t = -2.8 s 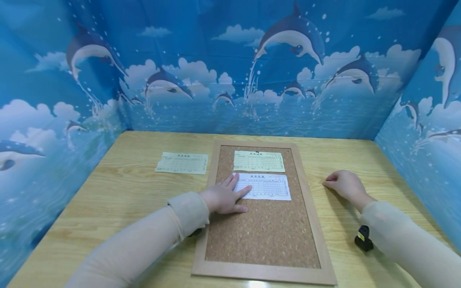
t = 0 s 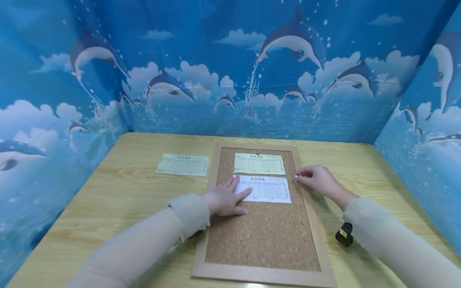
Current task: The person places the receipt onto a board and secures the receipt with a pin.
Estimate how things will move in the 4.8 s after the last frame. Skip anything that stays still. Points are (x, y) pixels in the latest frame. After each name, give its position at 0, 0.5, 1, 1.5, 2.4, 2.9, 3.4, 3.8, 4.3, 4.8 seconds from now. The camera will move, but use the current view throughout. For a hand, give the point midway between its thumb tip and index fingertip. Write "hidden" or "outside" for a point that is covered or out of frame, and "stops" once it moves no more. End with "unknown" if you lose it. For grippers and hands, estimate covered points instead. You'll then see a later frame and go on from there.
small metal thumbtack: (296, 175) (288, 174) (280, 175) (275, 175) (268, 175) (264, 174) (262, 176) (261, 175) stops
right hand: (296, 176) (287, 176) (281, 176) (274, 176) (267, 175) (264, 176) (262, 176) stops

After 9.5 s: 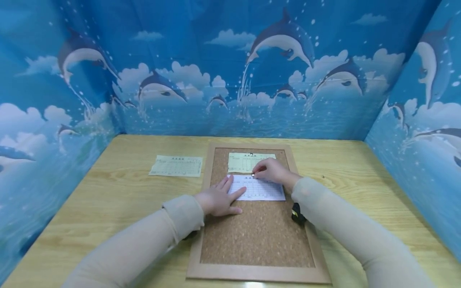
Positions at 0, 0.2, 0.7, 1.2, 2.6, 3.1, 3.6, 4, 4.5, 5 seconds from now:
right hand: (253, 175) (253, 175) (253, 176) (253, 175) (250, 186) stops

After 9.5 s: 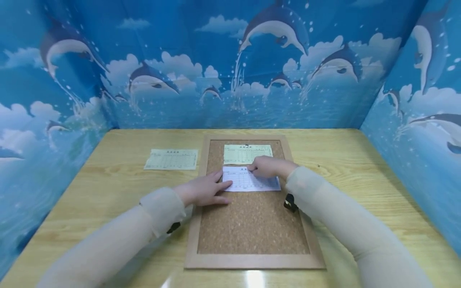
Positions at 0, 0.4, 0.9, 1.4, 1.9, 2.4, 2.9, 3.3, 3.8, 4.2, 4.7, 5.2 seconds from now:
pale green paper receipt: (171, 159) (171, 159) (171, 159) (171, 159) (171, 159) (171, 159) (171, 159) (173, 160) (171, 159) (168, 158) (172, 164) (182, 167)
left hand: (232, 192) (225, 190) (209, 183) (193, 180) (178, 170) (157, 161) (148, 155) (149, 165) (146, 165) (144, 168) (147, 173) (156, 167)
right hand: (248, 170) (244, 168) (229, 169) (213, 171) (202, 171) (196, 171) (200, 172) (196, 170) (196, 170) (197, 167) (195, 166) (204, 163)

